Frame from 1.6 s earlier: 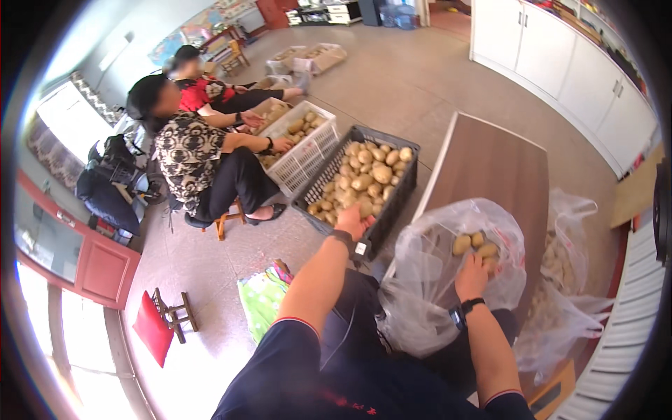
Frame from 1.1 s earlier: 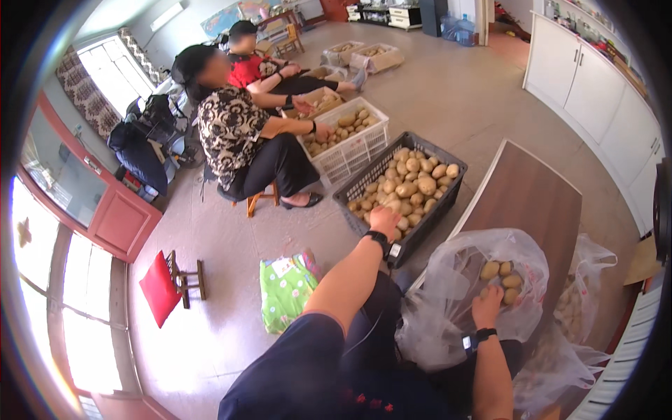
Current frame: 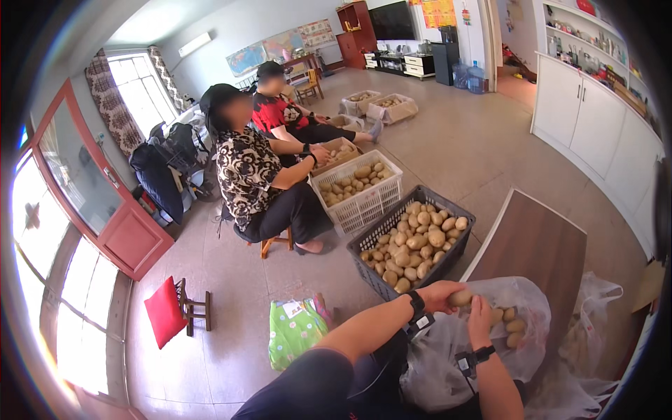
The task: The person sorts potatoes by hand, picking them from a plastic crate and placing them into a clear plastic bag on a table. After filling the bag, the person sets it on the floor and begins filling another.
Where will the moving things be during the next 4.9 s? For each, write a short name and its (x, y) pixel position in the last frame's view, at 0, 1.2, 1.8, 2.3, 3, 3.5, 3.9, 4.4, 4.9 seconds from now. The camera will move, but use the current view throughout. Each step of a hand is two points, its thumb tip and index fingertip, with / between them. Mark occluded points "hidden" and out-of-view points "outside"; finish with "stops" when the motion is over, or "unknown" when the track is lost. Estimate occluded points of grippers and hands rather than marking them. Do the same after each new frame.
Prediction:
oval yellow-brown potato: (460, 298) (414, 257) hidden hidden hidden hidden hidden hidden hidden
oval yellow-brown potato: hidden (491, 325) (467, 301) (429, 269) (398, 259) hidden hidden hidden hidden
small yellow-brown potato: hidden hidden hidden hidden hidden hidden hidden (479, 319) (451, 298)
left hand: (464, 281)/(466, 291) (416, 255)/(417, 257) (471, 284)/(471, 294) (425, 255)/(429, 260) (397, 256)/(396, 250) (411, 256)/(412, 253) (429, 261)/(429, 259) (449, 272)/(449, 275) (461, 285)/(459, 294)
right hand: (472, 295)/(472, 297) (484, 326)/(491, 317) (474, 299)/(473, 297) (503, 323)/(517, 309) (496, 326)/(507, 312) (491, 333)/(499, 317) (476, 329)/(478, 316) (475, 321)/(480, 311) (464, 308)/(469, 300)

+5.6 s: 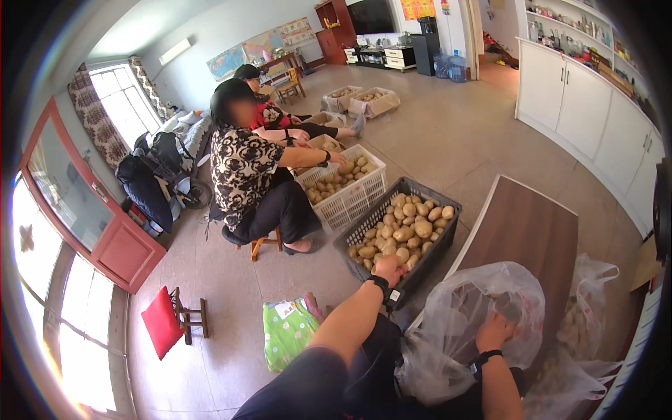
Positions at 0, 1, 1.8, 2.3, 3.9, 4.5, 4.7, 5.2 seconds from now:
oblong yellow-brown potato: hidden (485, 320) (457, 298) (419, 264) hidden hidden hidden hidden
oval yellow-brown potato: hidden hidden hidden hidden (483, 319) (440, 289) (420, 268) (379, 252)
left hand: (400, 253)/(401, 252) (431, 252)/(432, 251) (461, 283)/(461, 289) (420, 256)/(422, 257) (434, 261)/(432, 262) (444, 274)/(445, 282) (412, 260)/(414, 261) (403, 256)/(402, 259)
right hand: (489, 324)/(494, 316) (490, 311)/(486, 309) (468, 296)/(460, 295) (501, 318)/(513, 307) (485, 314)/(481, 311) (459, 292)/(458, 293) (454, 299)/(459, 288) (453, 296)/(452, 291)

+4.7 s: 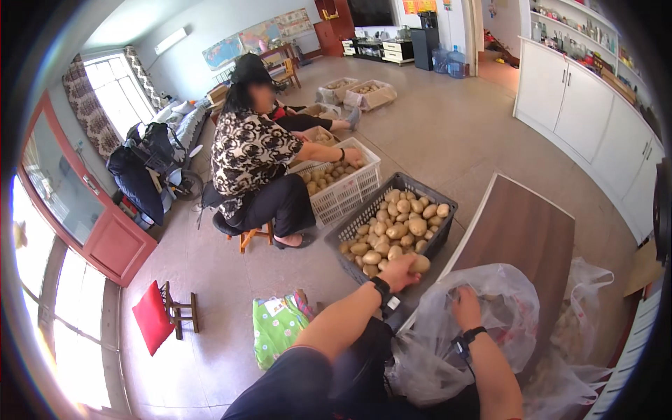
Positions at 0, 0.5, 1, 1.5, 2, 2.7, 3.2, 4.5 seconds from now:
oval yellow-brown potato: (419, 265) (377, 248) hidden hidden hidden hidden hidden hidden
small yellow-brown potato: hidden hidden hidden hidden (466, 291) (414, 257) (391, 250) hidden
left hand: (411, 257)/(413, 258) (401, 252)/(400, 255) (453, 288)/(451, 293) (450, 281)/(448, 282) (454, 274)/(450, 278) (416, 247)/(417, 251) (392, 242)/(393, 242) (396, 241)/(395, 241)
right hand: (452, 297)/(456, 286) (450, 294)/(449, 289) (457, 296)/(458, 290) (458, 297)/(458, 289) (461, 293)/(468, 285) (483, 302)/(491, 292) (487, 299)/(494, 283) (479, 310)/(482, 298)

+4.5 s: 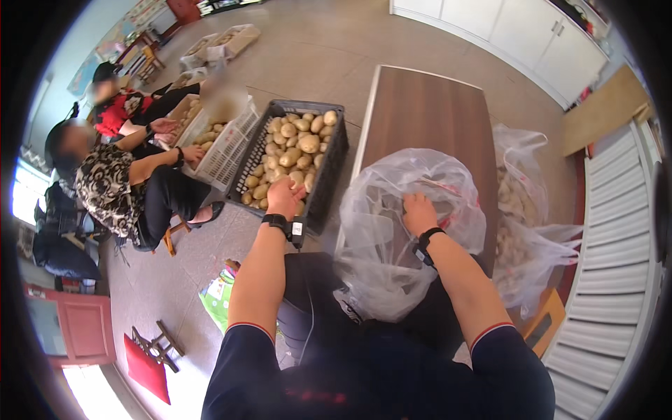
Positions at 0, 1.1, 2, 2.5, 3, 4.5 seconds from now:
left hand: (288, 175)/(289, 175) (334, 182)/(342, 188) (357, 199)/(338, 202) (359, 214)/(350, 219) (359, 214)/(356, 218) (358, 214)/(357, 218)
right hand: (410, 211)/(408, 197) (356, 216)/(357, 204) (458, 223)/(483, 212) (457, 217)/(473, 211) stops

